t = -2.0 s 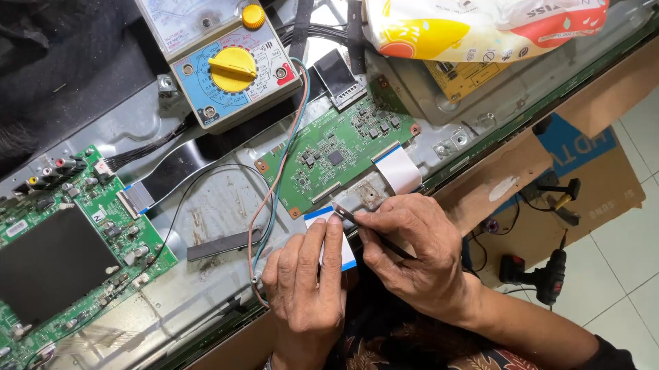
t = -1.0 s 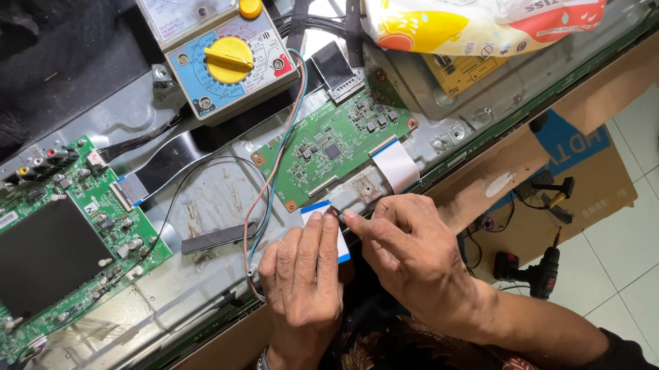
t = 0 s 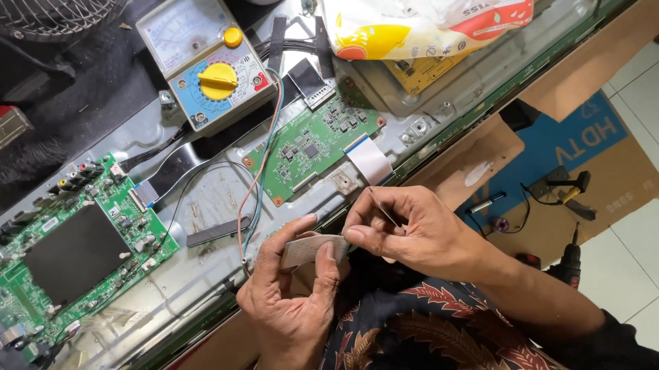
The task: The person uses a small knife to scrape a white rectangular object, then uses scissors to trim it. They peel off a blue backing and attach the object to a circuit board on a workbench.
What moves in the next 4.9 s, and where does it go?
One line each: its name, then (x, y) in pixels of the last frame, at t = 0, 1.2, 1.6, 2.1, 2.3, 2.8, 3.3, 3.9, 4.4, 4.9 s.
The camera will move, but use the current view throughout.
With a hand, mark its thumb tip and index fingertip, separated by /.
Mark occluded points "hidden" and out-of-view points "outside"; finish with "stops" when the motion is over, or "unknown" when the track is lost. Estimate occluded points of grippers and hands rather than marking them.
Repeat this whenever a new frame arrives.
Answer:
white flat ribbon cable with blue ends: (312, 251) (296, 254) (301, 249) (301, 251) (318, 256) (328, 258) (340, 261) (353, 263) stops
small metal knife blade: (385, 211) (403, 180) (374, 201) (378, 203) (384, 219) (395, 222) (390, 241) (397, 249) (394, 256) (393, 256)
left hand: (328, 245)/(310, 221) (312, 244)/(294, 236) (315, 240)/(297, 233) (318, 242)/(306, 231) (339, 251)/(322, 234) (351, 259)/(343, 246) (363, 254)/(353, 250) (380, 260)/(366, 254) stops
right hand: (349, 233)/(353, 238) (372, 193)/(380, 207) (342, 215)/(341, 227) (366, 215)/(365, 226) (371, 228)/(364, 252) (375, 234)/(371, 249) (390, 244)/(389, 238) (402, 259)/(408, 258) (404, 266)/(412, 262) (401, 266)/(411, 263)

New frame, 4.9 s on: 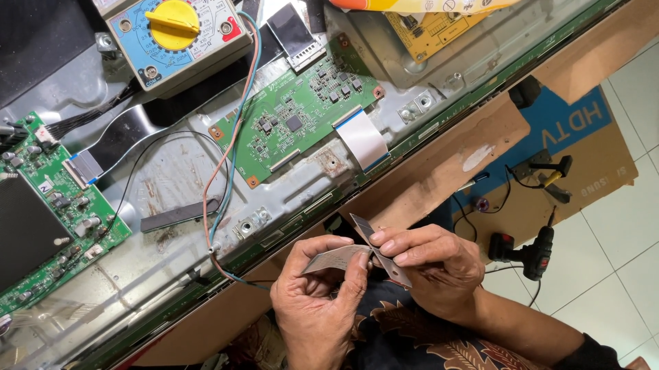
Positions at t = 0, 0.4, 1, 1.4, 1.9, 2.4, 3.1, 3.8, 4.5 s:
white flat ribbon cable with blue ends: (336, 258) (335, 258) (306, 249) (283, 251) (328, 259) (341, 262) (350, 277) stops
small metal knife blade: (380, 250) (384, 248) (368, 212) (354, 227) (384, 206) (369, 217) (350, 230) (348, 232) (354, 228)
left hand: (365, 253)/(349, 246) (364, 254)/(346, 245) (326, 244)/(321, 237) (293, 243)/(280, 247) (325, 247)/(312, 237) (336, 248)/(324, 228) (340, 250)/(336, 241) stops
right hand: (389, 261)/(401, 259) (391, 266)/(408, 258) (356, 232)/(341, 222) (327, 246)/(326, 238) (362, 198)/(360, 218) (342, 234)/(345, 237) (356, 229)/(349, 219) (354, 231)/(348, 222) (362, 225)/(356, 215)

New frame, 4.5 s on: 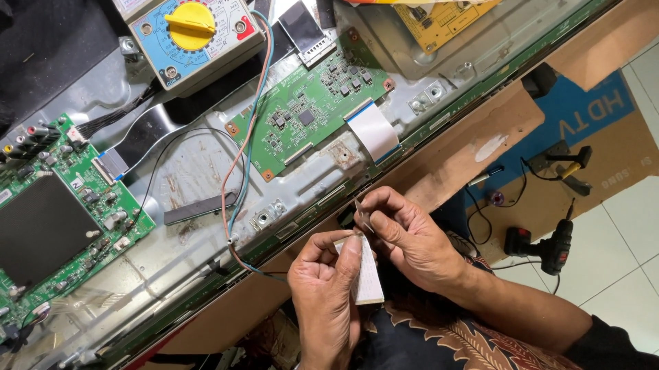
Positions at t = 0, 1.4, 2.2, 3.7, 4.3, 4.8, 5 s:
right hand: (374, 218)/(368, 209) (371, 215)/(364, 212) (369, 210)/(360, 206) (368, 218)/(360, 215) stops

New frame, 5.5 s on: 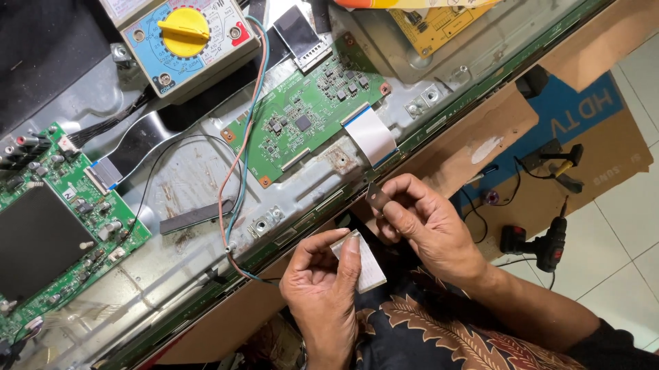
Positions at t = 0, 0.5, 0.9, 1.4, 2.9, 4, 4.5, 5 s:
white flat ribbon cable with blue ends: (361, 262) (358, 256) (319, 254) (282, 252) (296, 218) (316, 272) (332, 265) (335, 265)
small metal knife blade: (382, 203) (386, 195) (386, 188) (389, 73) (394, 90) stops
red-handled scissors: hidden hidden hidden hidden (464, 344) (390, 271) (378, 281) (382, 282)
left hand: (355, 240)/(345, 233) (358, 241)/(325, 212) (326, 238)/(311, 227) (289, 237)/(275, 226) (316, 202)/(296, 189) (333, 259)/(326, 254) (348, 255)/(340, 249) (351, 256)/(344, 252)
right hand: (387, 208)/(381, 202) (373, 213)/(373, 203) (387, 195)/(375, 182) (393, 79)/(403, 47) (470, 356)/(473, 354) (377, 310)/(372, 293) (363, 312)/(375, 300) (365, 312)/(382, 298)

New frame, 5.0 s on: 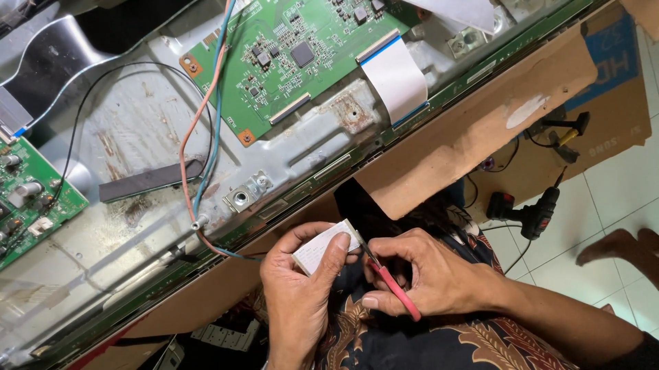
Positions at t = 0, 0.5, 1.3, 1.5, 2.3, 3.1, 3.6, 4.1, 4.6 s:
white flat ribbon cable with blue ends: (325, 247) (325, 249) (326, 249) (328, 249) (331, 252) (334, 252) stops
left hand: (346, 238)/(337, 230) (347, 239)/(339, 233) (350, 242)/(340, 233) (351, 241)/(341, 234) (354, 244)/(344, 236) (359, 243)/(351, 238) (358, 243)/(348, 239) (359, 244)/(352, 241) (362, 244)/(356, 243)
right hand: (361, 306)/(380, 287) (360, 308)/(381, 289) (359, 305)/(373, 286) (359, 305)/(376, 286) (373, 292)/(385, 287) (368, 299)/(377, 288) (375, 292)/(390, 287) stops

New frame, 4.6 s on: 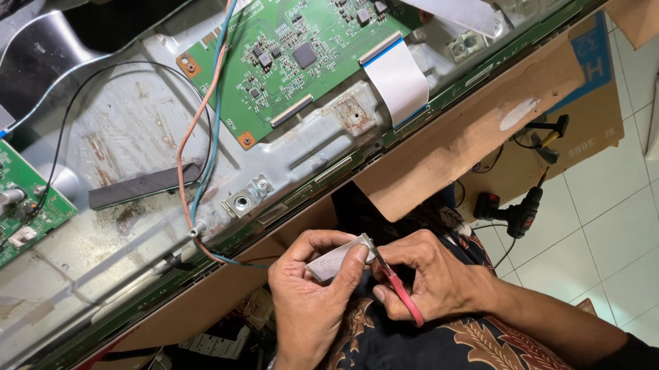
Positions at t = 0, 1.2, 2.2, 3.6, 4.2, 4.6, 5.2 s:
white flat ribbon cable with blue ends: (338, 258) (345, 266) (348, 268) (355, 275) (358, 275) (363, 277) (343, 271)
red-handled scissors: (390, 275) (391, 277) (393, 277) (397, 278) (399, 277) (402, 275) (432, 217)
left hand: (363, 246)/(356, 245) (372, 255)/(364, 253) (371, 253)/(366, 256) (378, 261)/(373, 264) (381, 263)/(377, 265) (386, 264)/(381, 266) (369, 252)/(366, 244)
right hand: (375, 293)/(391, 290) (374, 295)/(370, 286) (377, 291)/(367, 281) (384, 290)/(370, 283) (391, 285)/(370, 278) (389, 287)/(387, 285) (385, 270)/(384, 230)

